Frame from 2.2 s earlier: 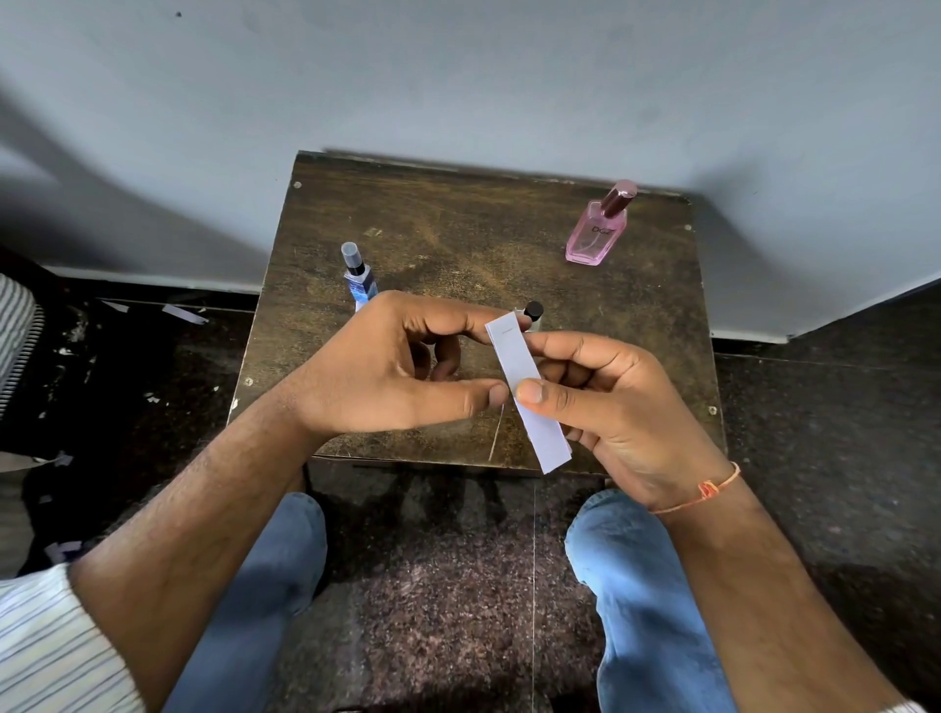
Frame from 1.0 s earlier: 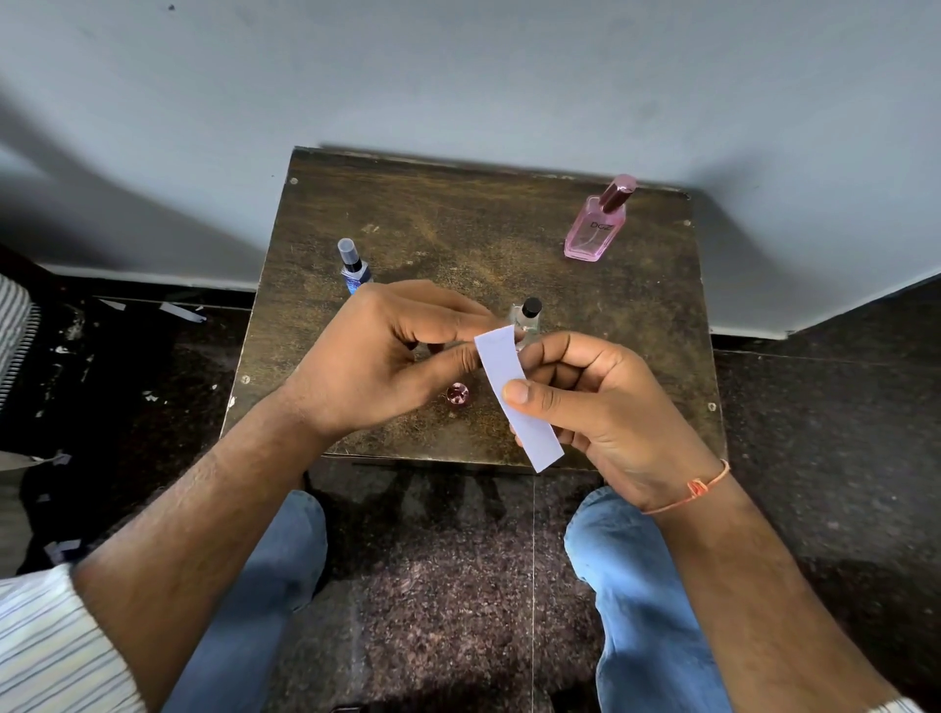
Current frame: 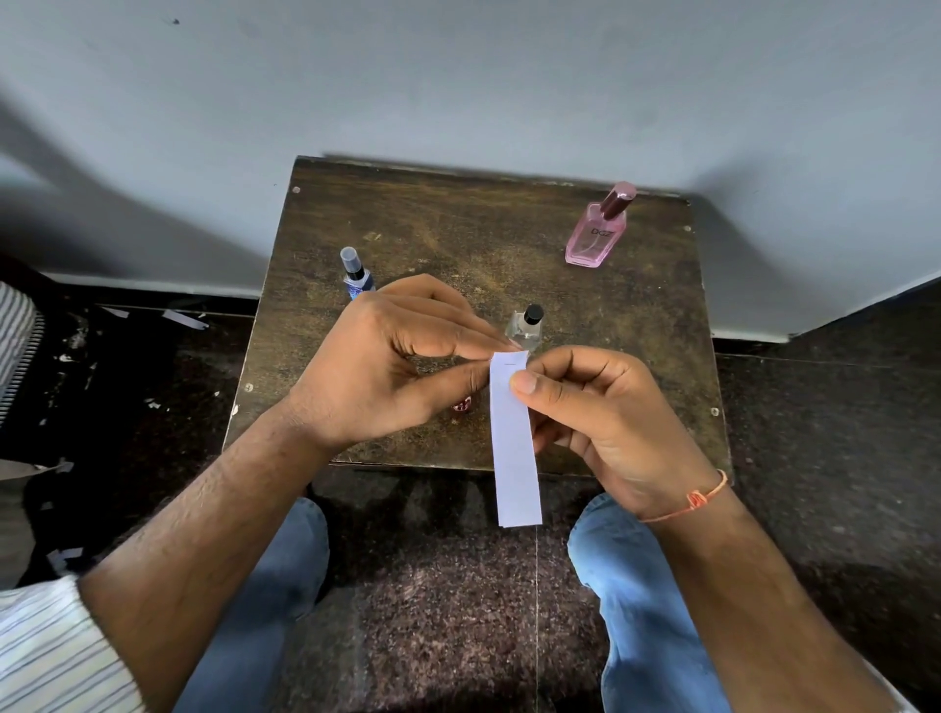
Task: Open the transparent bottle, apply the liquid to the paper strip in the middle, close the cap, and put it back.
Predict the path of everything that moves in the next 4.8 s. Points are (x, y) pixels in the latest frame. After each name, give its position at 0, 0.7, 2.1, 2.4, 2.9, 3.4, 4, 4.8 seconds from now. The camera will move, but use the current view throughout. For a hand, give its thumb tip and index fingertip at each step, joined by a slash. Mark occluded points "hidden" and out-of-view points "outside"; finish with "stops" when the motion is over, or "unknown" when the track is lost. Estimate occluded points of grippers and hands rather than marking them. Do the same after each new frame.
clear glass perfume bottle: (525, 329) (525, 329) (551, 329) (596, 343) (614, 356) (621, 349) (642, 339) (641, 339)
white paper strip: hidden (457, 339) (478, 332) (498, 330) (517, 345) (527, 358) (524, 364) (525, 368)
stack of white paper strips: (515, 438) (660, 386) stops
left hand: (496, 362)/(507, 343) (471, 309)/(451, 286) (476, 318)/(492, 302) (504, 324)/(477, 216) (517, 332)/(482, 234) (524, 348)/(472, 339) (524, 347)/(465, 350) (525, 351)/(467, 352)
right hand: (521, 387)/(519, 390) (660, 352)/(664, 342) (560, 329)/(536, 309) (605, 326)/(553, 330) (634, 281)/(575, 342) (588, 309)/(591, 364) (609, 300)/(607, 349) (609, 300)/(610, 354)

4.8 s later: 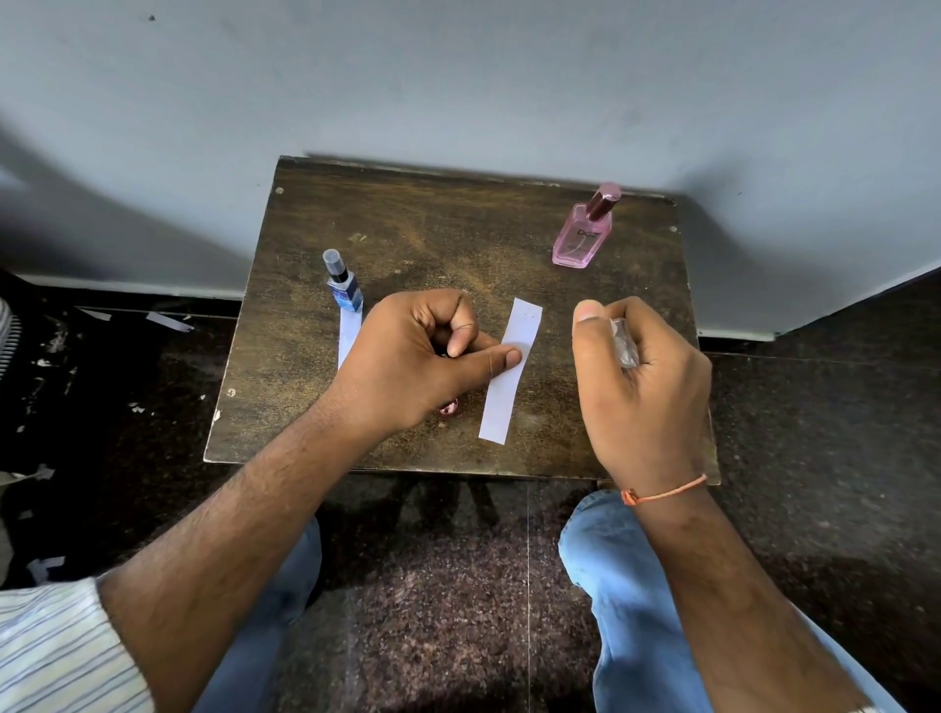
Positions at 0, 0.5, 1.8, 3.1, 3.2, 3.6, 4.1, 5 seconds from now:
clear glass perfume bottle: (623, 343) (615, 344) (530, 364) (524, 360) (528, 359) (558, 356) (540, 345) (483, 287)
metallic pink bottle cap: (448, 407) (448, 407) (448, 407) (460, 305) (472, 305) (510, 321) (500, 309) (492, 254)
white paper strip: (510, 370) (510, 370) (474, 367) (460, 354) stops
left hand: (510, 353)/(452, 355) (509, 354)/(451, 358) (460, 427)/(445, 359) (467, 326)/(467, 315) (475, 325)/(477, 314) (503, 346)/(506, 330) (507, 351)/(511, 319) (466, 398)/(478, 337)
right hand: (593, 302)/(595, 356) (587, 306)/(594, 362) (486, 376)/(509, 394) (494, 366)/(508, 356) (511, 359)/(514, 350) (534, 361)/(534, 337) (521, 353)/(520, 320) (489, 294)/(495, 252)

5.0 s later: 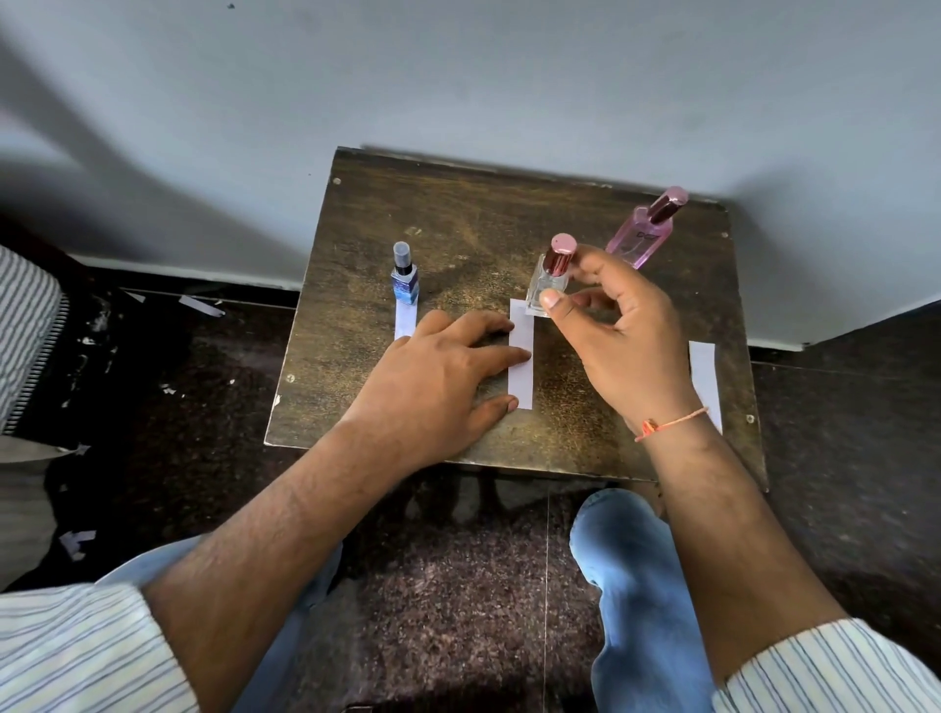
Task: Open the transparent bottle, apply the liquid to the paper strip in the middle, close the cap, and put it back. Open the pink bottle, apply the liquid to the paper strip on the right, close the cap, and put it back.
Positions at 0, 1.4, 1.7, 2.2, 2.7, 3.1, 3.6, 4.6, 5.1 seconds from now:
pink glass perfume bottle: (638, 238) (638, 238) (638, 238) (638, 238) (638, 238) (638, 238) (638, 246) (574, 388) (583, 384)
metallic pink bottle cap: (668, 204) (668, 204) (668, 204) (668, 204) (668, 204) (668, 204) (666, 214) (565, 333) (508, 323)
left hand: (523, 394)/(534, 335) (521, 395)/(535, 335) (520, 396)/(533, 341) (535, 371)/(534, 368) (568, 369)/(557, 376) (572, 371)/(566, 375) (563, 369)/(557, 374) (549, 344)/(564, 300) (507, 330)/(503, 305)
right hand: (551, 292)/(558, 251) (537, 298)/(544, 253) (537, 306)/(553, 250) (582, 312)/(605, 258) (643, 280)/(683, 238) (636, 257)/(688, 201) (636, 250)/(651, 237) (576, 384)/(564, 356) (582, 378)/(572, 357)

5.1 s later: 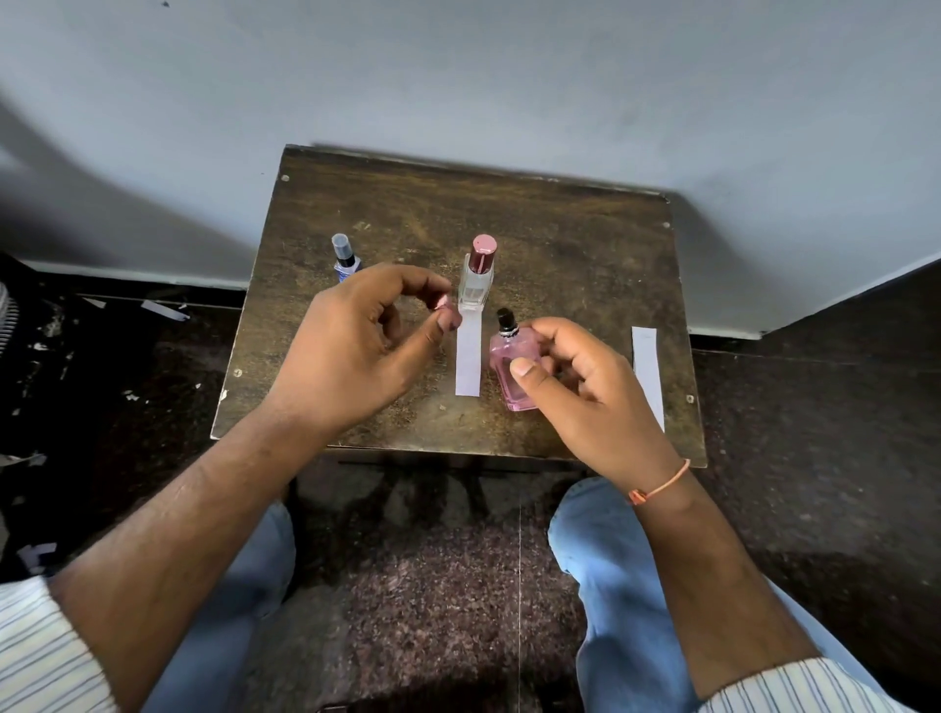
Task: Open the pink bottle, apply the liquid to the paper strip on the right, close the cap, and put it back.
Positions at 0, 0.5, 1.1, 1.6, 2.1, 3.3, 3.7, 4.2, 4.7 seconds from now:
pink glass perfume bottle: (516, 366) (528, 346) (567, 347) (612, 358) stops
metallic pink bottle cap: (445, 310) (427, 342) stops
white paper strip: hidden hidden hidden hidden hidden (462, 390) (434, 387) (441, 387) (448, 366)
stack of white paper strips: (647, 378) (647, 378) (647, 378) (647, 378) (692, 372) (485, 361) (454, 377) (466, 410) (477, 406)
left hand: (445, 317)/(442, 294) (438, 359)/(434, 317) (483, 335)/(483, 324) (520, 346)/(520, 335) (531, 349)/(531, 338) (455, 338)/(470, 345) (439, 341)/(440, 337) (455, 342)/(469, 328) (475, 338)/(487, 331)
right hand: (520, 362)/(511, 343) (543, 336)/(515, 321) (567, 356)/(562, 322) (626, 383)/(622, 331) (673, 371)/(704, 343) (482, 375)/(492, 338) (468, 370)/(480, 335) (469, 373)/(482, 328) (492, 366)/(500, 320)

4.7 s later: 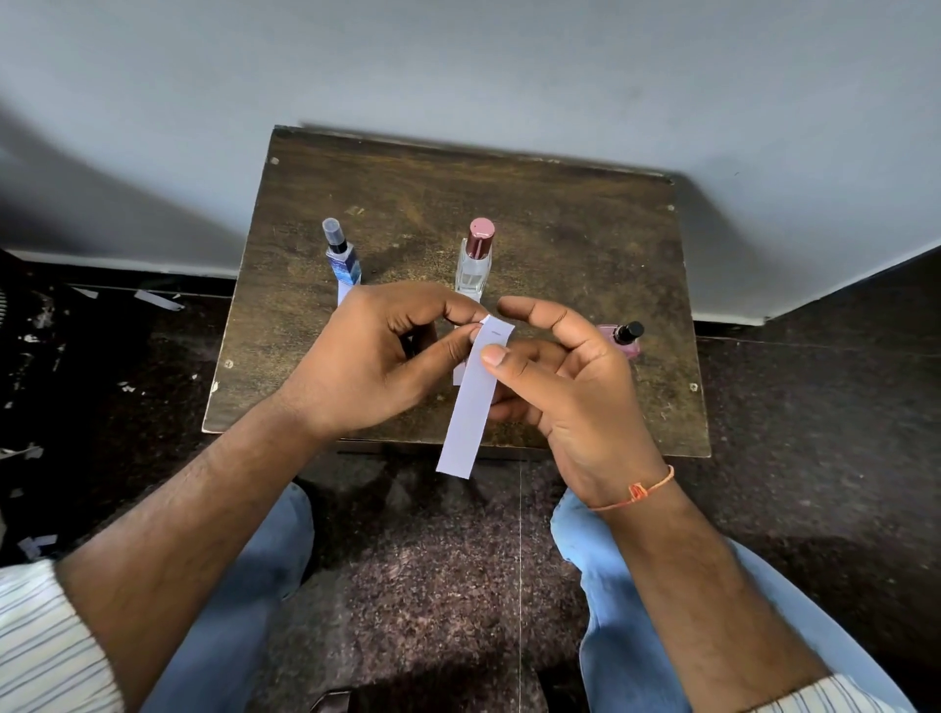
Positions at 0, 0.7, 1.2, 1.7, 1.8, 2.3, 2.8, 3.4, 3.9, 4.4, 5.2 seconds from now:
pink glass perfume bottle: (619, 341) (619, 341) (619, 341) (619, 341) (619, 341) (606, 334) (626, 329) (636, 330) (634, 337) (649, 327) (638, 334)
white paper strip: (445, 356) (456, 325) (492, 343) (532, 363) (528, 361) (508, 354) (526, 370) (542, 369) (527, 352) stops
stack of white paper strips: (475, 397) (509, 385) (732, 330) (675, 369) stops
left hand: (473, 326)/(486, 319) (452, 293)/(456, 301) (499, 314)/(521, 299) (537, 373)/(557, 294) (533, 373)/(549, 287) (508, 367)/(516, 281) (526, 376)/(513, 249) (533, 392)/(556, 363) (516, 357)/(534, 363) (519, 355)/(537, 371) (518, 357)/(536, 373)
right hand: (491, 355)/(499, 307) (540, 346)/(557, 272) (734, 304)/(752, 278) (667, 335)/(682, 303) (669, 340)/(691, 293) (599, 345)/(608, 331) (597, 320)/(590, 312) (567, 330)/(604, 319) (669, 254)/(577, 316) (614, 287)/(586, 317) (600, 289)/(574, 324)

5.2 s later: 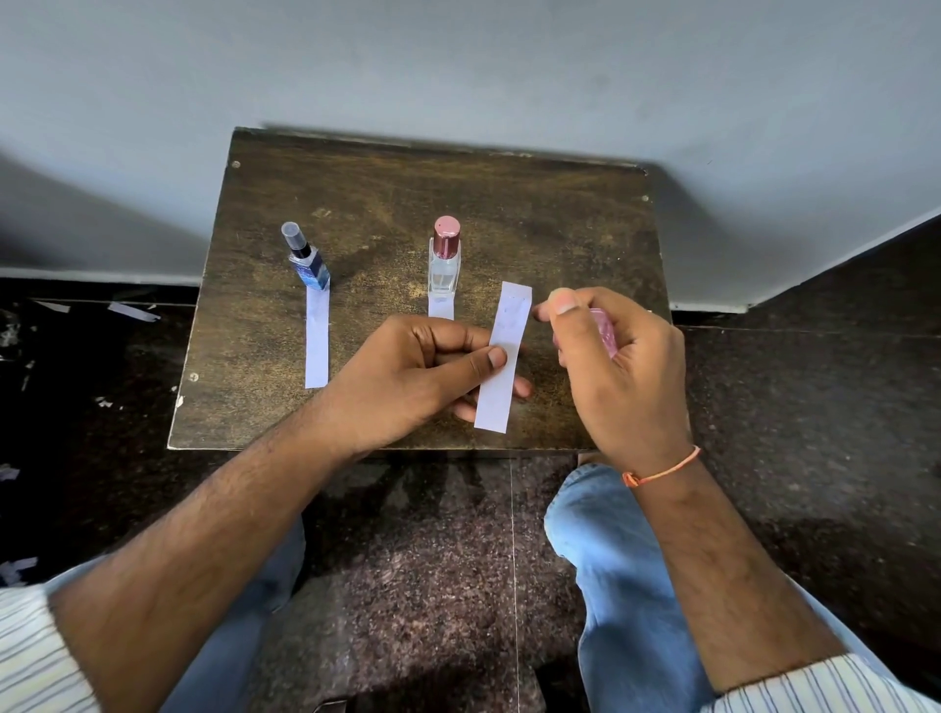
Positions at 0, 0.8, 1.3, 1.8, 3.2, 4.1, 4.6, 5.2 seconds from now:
pink glass perfume bottle: (601, 332) (599, 344) (621, 338) (632, 335) (542, 357) (552, 348) (536, 331) (517, 295)
metallic pink bottle cap: (393, 329) (393, 329) (393, 329) (393, 329) (456, 308) (497, 327) (530, 295) (545, 263)
white paper strip: (503, 357) (504, 314) (560, 327) (576, 332) stops
left hand: (490, 358)/(510, 374) (493, 319)/(515, 331) (511, 324)/(504, 352) (426, 358)/(424, 321) (452, 331)/(456, 299) (518, 360)/(518, 319) (514, 366)/(517, 335) (488, 335)/(483, 294)
right hand: (567, 286)/(546, 322) (524, 338)/(559, 347) (558, 346)/(585, 347) (582, 353)/(605, 348) (513, 371)/(528, 346) (514, 366)/(526, 327) (529, 351)/(532, 308) (501, 304)/(529, 278)

